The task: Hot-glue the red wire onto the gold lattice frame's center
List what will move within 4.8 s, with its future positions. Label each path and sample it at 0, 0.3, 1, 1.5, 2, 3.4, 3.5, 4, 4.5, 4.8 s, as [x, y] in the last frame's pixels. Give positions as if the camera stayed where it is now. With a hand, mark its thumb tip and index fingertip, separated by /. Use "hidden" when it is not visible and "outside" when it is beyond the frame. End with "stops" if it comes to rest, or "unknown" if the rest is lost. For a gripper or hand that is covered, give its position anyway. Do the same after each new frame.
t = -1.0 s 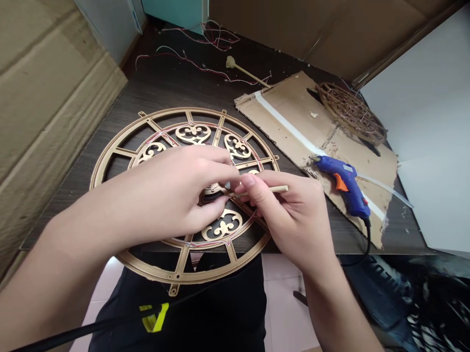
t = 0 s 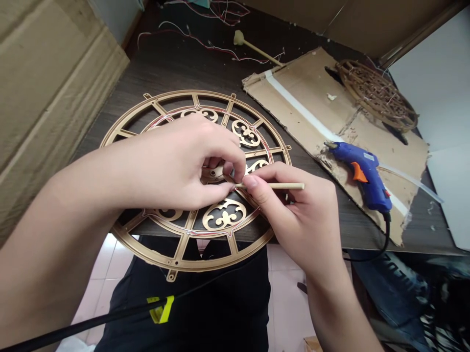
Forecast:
round gold lattice frame: [197, 171] [197, 172] [196, 173] [196, 175] [195, 176] [191, 178] [191, 180] [194, 179] stops
thin wooden stick tool: [270, 186] [269, 183] [269, 194] [270, 197] [271, 197] [267, 199] [270, 200] [274, 198] [269, 189] [260, 167]
left hand: [241, 182]/[237, 190] [238, 182]/[222, 193] [234, 183]/[233, 191] [236, 183]/[231, 191] [231, 180]/[230, 191] [222, 183]/[225, 181] [228, 182]/[229, 182] [237, 175]/[231, 185] [224, 182]/[223, 186] [227, 183]/[210, 188]
right hand: [242, 178]/[242, 190] [242, 176]/[243, 190] [245, 185]/[241, 195] [249, 190]/[241, 191] [253, 192]/[243, 191] [260, 198]/[246, 193] [262, 197]/[248, 192] [266, 196]/[250, 185] [253, 187]/[240, 193] [234, 168]/[240, 195]

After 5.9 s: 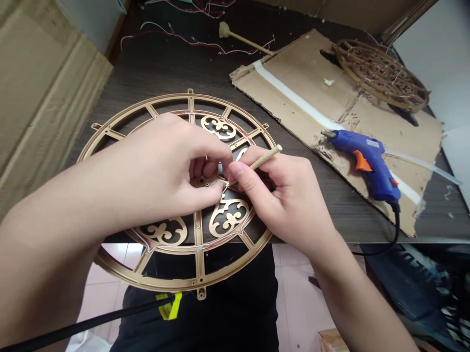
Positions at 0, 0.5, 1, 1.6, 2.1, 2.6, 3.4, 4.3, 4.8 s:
thin wooden stick tool: [253, 166] [259, 167] [266, 189] [269, 185] [271, 185] [270, 185] [271, 184] [271, 187] [275, 185]
left hand: [226, 179]/[205, 190] [225, 178]/[207, 188] [222, 182]/[225, 187] [236, 176]/[227, 191] [232, 176]/[229, 192] [227, 176]/[226, 193] [223, 179]/[223, 194] [222, 182]/[220, 193] [227, 189]/[223, 190]
right hand: [227, 166]/[234, 192] [233, 166]/[237, 193] [242, 184]/[234, 189] [244, 181]/[237, 186] [244, 181]/[236, 184] [242, 182]/[236, 185] [241, 182]/[238, 189] [243, 183]/[241, 196] [245, 182]/[244, 199]

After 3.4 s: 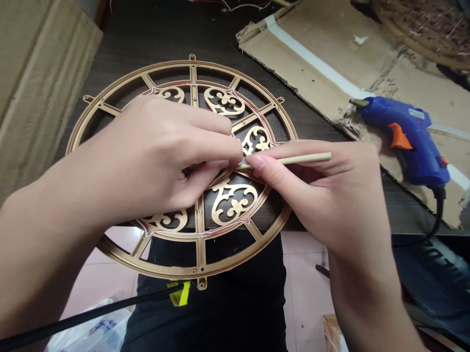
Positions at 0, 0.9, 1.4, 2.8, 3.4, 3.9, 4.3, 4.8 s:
thin wooden stick tool: [285, 161] [285, 166] [290, 162] [282, 165] [274, 167] [270, 170] [271, 170] [276, 168]
left hand: [227, 157]/[228, 176] [225, 160]/[225, 174] [232, 168]/[228, 172] [210, 160]/[213, 182] [220, 165]/[222, 177] [223, 165]/[217, 177] [219, 164]/[217, 173] [219, 159]/[225, 170]
right hand: [248, 160]/[244, 168] [251, 162]/[248, 176] [253, 160]/[251, 180] [250, 163]/[243, 180] [247, 165]/[234, 178] [244, 169]/[228, 179] [243, 170]/[225, 180] [247, 165]/[237, 180]

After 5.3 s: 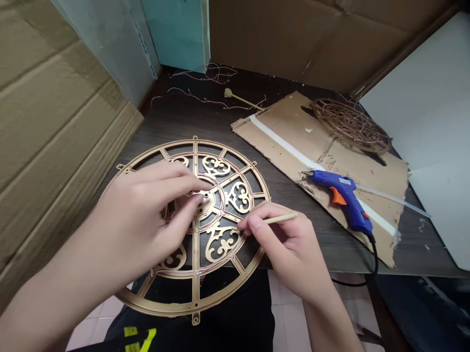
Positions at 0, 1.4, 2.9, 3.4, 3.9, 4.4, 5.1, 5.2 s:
round gold lattice frame: [192, 212] [188, 202] [178, 222] [182, 222] [181, 221] stops
thin wooden stick tool: [267, 221] [234, 262] hidden hidden [278, 202] hidden hidden hidden
blue hot glue gun: [344, 193] [344, 193] [344, 193] [344, 193] [344, 193] [343, 189] [286, 195] [283, 196]
left hand: [199, 197]/[210, 197] [161, 287]/[168, 284] [214, 214]/[216, 218] [215, 210]/[212, 216] [216, 208]/[215, 213] [213, 207]/[213, 211] stops
right hand: [247, 217]/[240, 234] [211, 257]/[204, 273] [225, 211]/[218, 215] [229, 207]/[221, 215] [270, 200]/[265, 202] [322, 193]/[345, 202] [276, 211]/[294, 208] [276, 212]/[293, 209]

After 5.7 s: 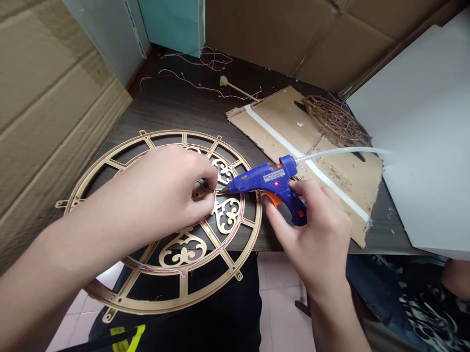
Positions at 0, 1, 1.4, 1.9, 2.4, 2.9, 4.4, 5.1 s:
thin wooden stick tool: hidden hidden hidden [344, 182] [248, 193] [233, 194] [240, 190] [242, 193]
blue hot glue gun: [278, 183] [278, 185] [276, 185] [322, 176] [323, 180] stops
left hand: [207, 194]/[207, 198] [208, 193]/[205, 199] [211, 190]/[207, 200] [210, 196]/[207, 201] [215, 197]/[210, 199] [216, 198]/[208, 201] [212, 196]/[207, 202] [208, 196]/[212, 197]
right hand: [274, 201]/[283, 201] [273, 200]/[282, 197] [275, 202]/[283, 199] [322, 176]/[329, 180] [235, 188]/[228, 199] [220, 191]/[216, 201] [227, 185]/[224, 195] [236, 186]/[227, 200]

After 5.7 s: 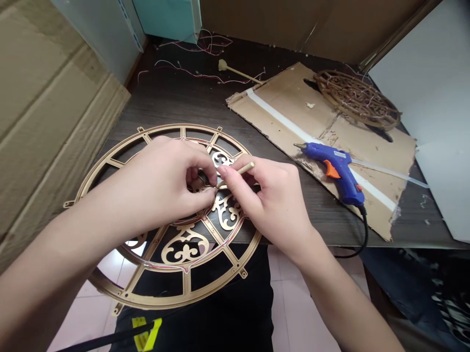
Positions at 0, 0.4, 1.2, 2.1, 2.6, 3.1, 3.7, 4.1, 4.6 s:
thin wooden stick tool: [236, 175] [239, 177] [242, 178] [240, 179] [241, 183] stops
right hand: [217, 170]/[226, 192] [222, 172]/[228, 192] [229, 170]/[234, 191] [226, 173]/[232, 195] [221, 177]/[230, 197] [222, 175]/[235, 196] [215, 178]/[235, 199] [220, 175]/[233, 198] [216, 176]/[233, 197]

